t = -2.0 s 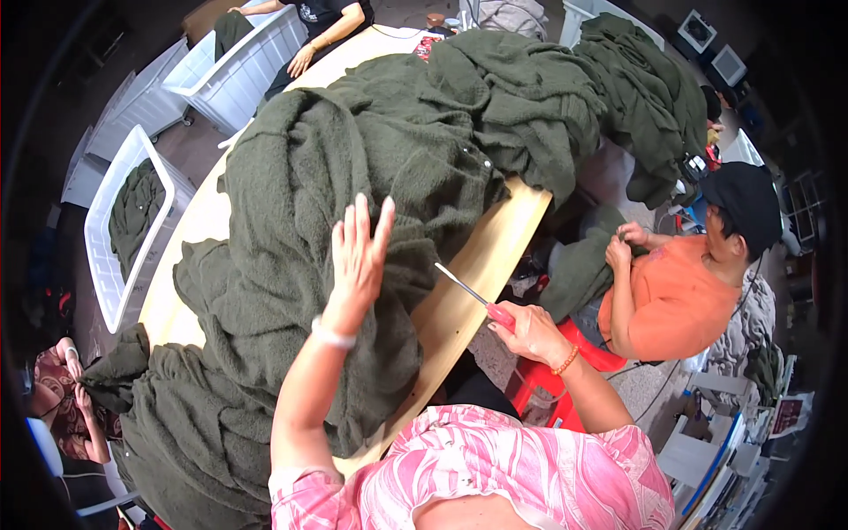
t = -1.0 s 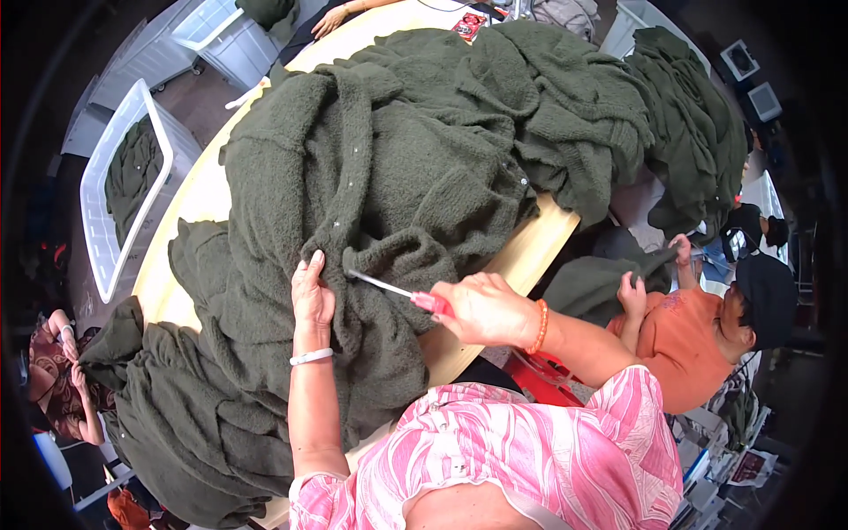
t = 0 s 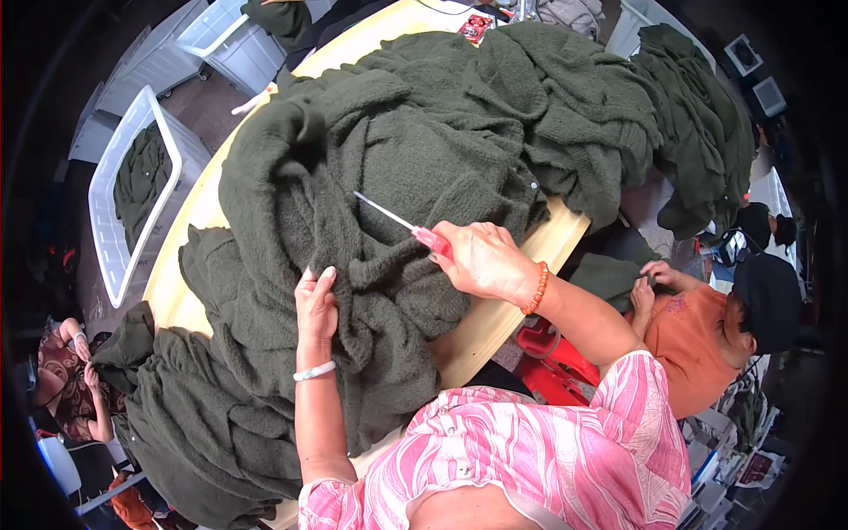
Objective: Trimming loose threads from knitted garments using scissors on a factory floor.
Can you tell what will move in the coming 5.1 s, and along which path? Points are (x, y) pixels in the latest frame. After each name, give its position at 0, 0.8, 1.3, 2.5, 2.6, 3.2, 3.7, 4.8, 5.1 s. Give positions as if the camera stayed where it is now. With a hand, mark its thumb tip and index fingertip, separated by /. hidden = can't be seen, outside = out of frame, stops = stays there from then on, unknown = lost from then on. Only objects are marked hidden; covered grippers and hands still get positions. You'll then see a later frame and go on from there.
red air blow gun with metal nozzle: (425, 237) (410, 238) (425, 237) (425, 251) (423, 253) (426, 227) (451, 310) (400, 350) (411, 357)
dark green knitted cardigan: (347, 238) (343, 230) (348, 225) (351, 232) (350, 232) (358, 238) (344, 250) (328, 310) (321, 306)
left hand: (332, 271)/(326, 251) (318, 225)/(317, 220) (322, 195)/(300, 191) (316, 225)/(313, 214) (318, 228)/(314, 217) (327, 174)/(325, 168) (336, 261)/(329, 246) (354, 419)/(344, 420) (355, 417)/(348, 422)
right hand: (439, 255)/(442, 237) (429, 254)/(437, 248) (440, 255)/(444, 239) (446, 265)/(451, 254) (446, 268)/(451, 256) (444, 250)/(450, 237) (468, 328)/(474, 314) (420, 400)/(423, 382) (437, 394)/(443, 386)

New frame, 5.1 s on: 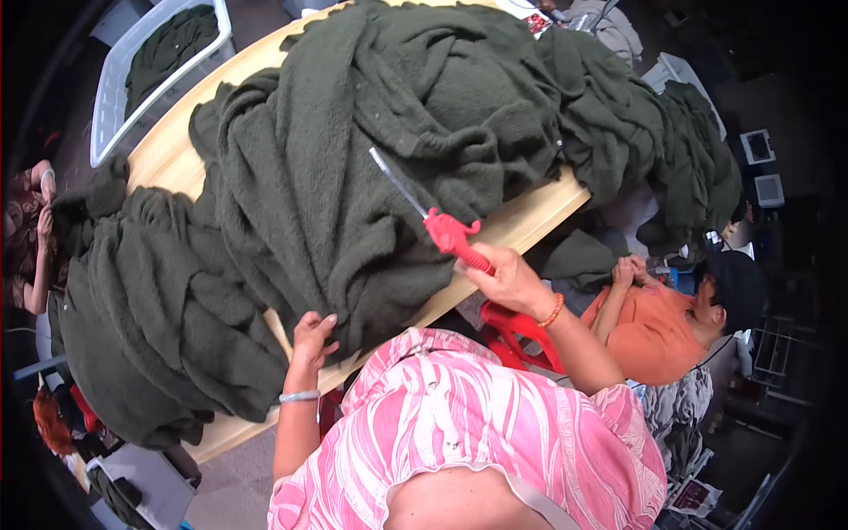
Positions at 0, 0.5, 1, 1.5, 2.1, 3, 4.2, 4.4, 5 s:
red air blow gun with metal nozzle: (445, 231) (468, 260) (473, 261) (396, 320) (512, 227) (598, 153) (581, 61) (581, 72) (628, 79)
dark green knitted cardigan: (342, 185) (339, 194) (344, 192) (243, 300) (502, 33) (621, 95) (603, 93) (597, 84) (611, 85)
left hand: (334, 319)/(323, 325) (338, 310)/(324, 318) (353, 309)/(338, 316) (167, 418)/(151, 418) (246, 306)/(196, 250) (519, 103)/(515, 89) (530, 102)/(525, 89) (514, 71)/(514, 71) (587, 60)/(591, 35)
right hand: (462, 273)/(467, 270) (489, 294)/(497, 282) (494, 298)/(500, 279) (434, 341)/(436, 318) (494, 55)/(502, 63) (594, 161)/(592, 165) (578, 79)/(577, 78) (582, 96)/(579, 91) (617, 75)/(614, 80)

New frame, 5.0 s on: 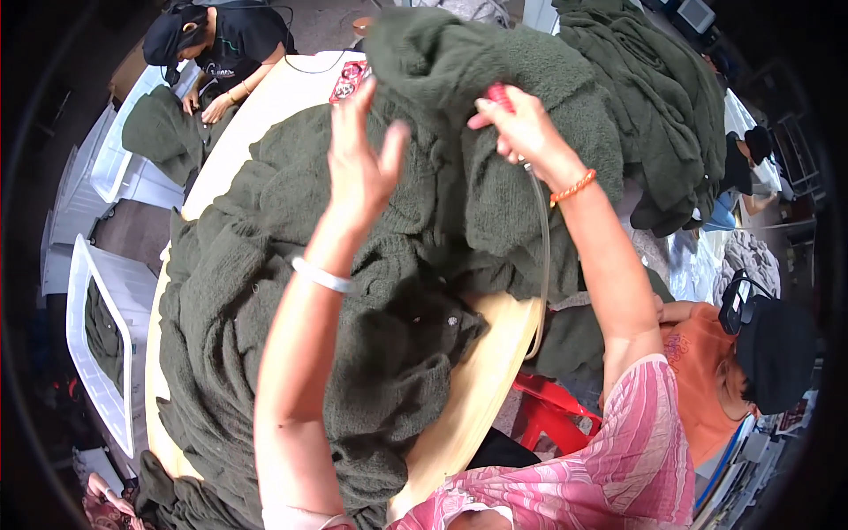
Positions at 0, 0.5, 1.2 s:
red air blow gun with metal nozzle: (498, 95) (502, 133) (426, 262)
dark green knitted cardigan: (285, 285) (292, 273) (268, 354)
left hand: (404, 139)/(375, 87) (296, 238)/(295, 245) (267, 529)/(255, 517)
right hand: (473, 108)/(477, 116) (487, 144)/(492, 146) (454, 308)/(466, 313)

